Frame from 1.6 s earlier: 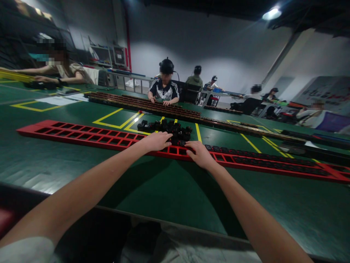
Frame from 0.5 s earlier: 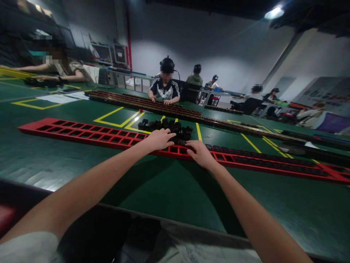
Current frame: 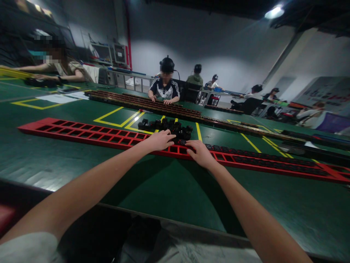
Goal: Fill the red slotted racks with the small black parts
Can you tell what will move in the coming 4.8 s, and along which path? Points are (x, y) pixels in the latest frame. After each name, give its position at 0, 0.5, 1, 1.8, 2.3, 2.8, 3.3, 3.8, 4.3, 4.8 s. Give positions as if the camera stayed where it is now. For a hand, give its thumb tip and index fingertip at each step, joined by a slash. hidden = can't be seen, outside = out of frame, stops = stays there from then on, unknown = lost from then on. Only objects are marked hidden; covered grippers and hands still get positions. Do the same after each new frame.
left hand: (174, 142)/(176, 136) (173, 142)/(173, 137) (173, 140)/(172, 137) (172, 135)/(173, 139) (172, 135)/(172, 140) (172, 139)/(169, 140) (173, 140)/(169, 143) (167, 136)/(170, 139) (168, 135)/(170, 138) (174, 138)/(177, 136)

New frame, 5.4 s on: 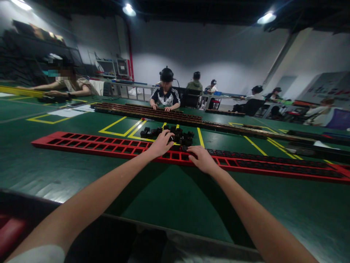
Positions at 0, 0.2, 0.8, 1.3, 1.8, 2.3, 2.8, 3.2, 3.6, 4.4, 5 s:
small black part: (171, 139) (170, 139) (178, 149) hidden hidden hidden hidden hidden hidden hidden hidden
left hand: (172, 142)/(174, 136) (170, 142)/(173, 135) (176, 146)/(181, 146) (177, 151)/(177, 151) (177, 148)/(176, 151) (177, 149)/(177, 151) (177, 148)/(179, 150) (177, 147)/(179, 149) (176, 149)/(178, 149) (177, 147)/(178, 145) (159, 139)/(158, 136)

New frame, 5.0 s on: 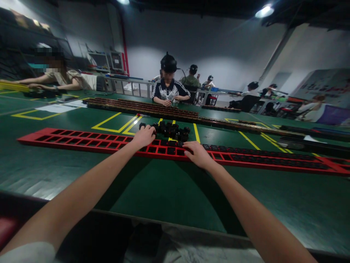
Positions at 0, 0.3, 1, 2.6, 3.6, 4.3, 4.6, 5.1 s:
left hand: (155, 135)/(155, 131) (160, 137)/(160, 135) (178, 146)/(184, 144) (180, 152)/(187, 145) (179, 152)/(184, 148) (179, 152)/(182, 148) (180, 153)/(182, 148) (181, 153)/(183, 151)

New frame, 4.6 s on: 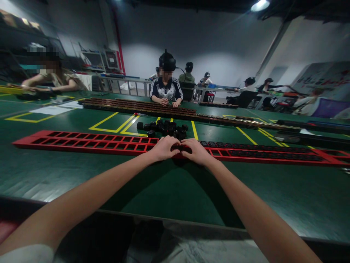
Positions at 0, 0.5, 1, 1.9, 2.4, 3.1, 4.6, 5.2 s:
long red slotted rack: (179, 154) (177, 154) (178, 153) (173, 149) (169, 151) stops
small black part: hidden hidden hidden hidden hidden hidden (154, 129) (165, 139)
left hand: (178, 150)/(180, 146) (179, 151)/(181, 148) (181, 153)/(182, 150) (171, 151)/(177, 146) (179, 155)/(176, 150) (164, 135)/(163, 136) (156, 131)/(157, 127) (168, 143)/(168, 139)
right hand: (181, 152)/(178, 146) (182, 151)/(180, 147) (209, 140)/(217, 140) (201, 140)/(206, 141) (191, 142)/(195, 143) (203, 140)/(204, 141) stops

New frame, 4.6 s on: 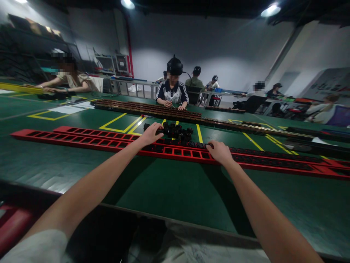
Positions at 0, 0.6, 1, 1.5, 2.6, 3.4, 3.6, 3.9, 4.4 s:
small black part: (160, 131) (170, 142) (170, 144) (170, 148) (170, 148) hidden hidden hidden hidden
left hand: (162, 134)/(163, 130) (173, 146)/(173, 141) (171, 148)/(176, 145) (172, 153)/(172, 151) (173, 153)/(178, 146) (173, 143)/(176, 143) (173, 144)/(175, 143) (175, 145)/(177, 141) (176, 146)/(177, 140)

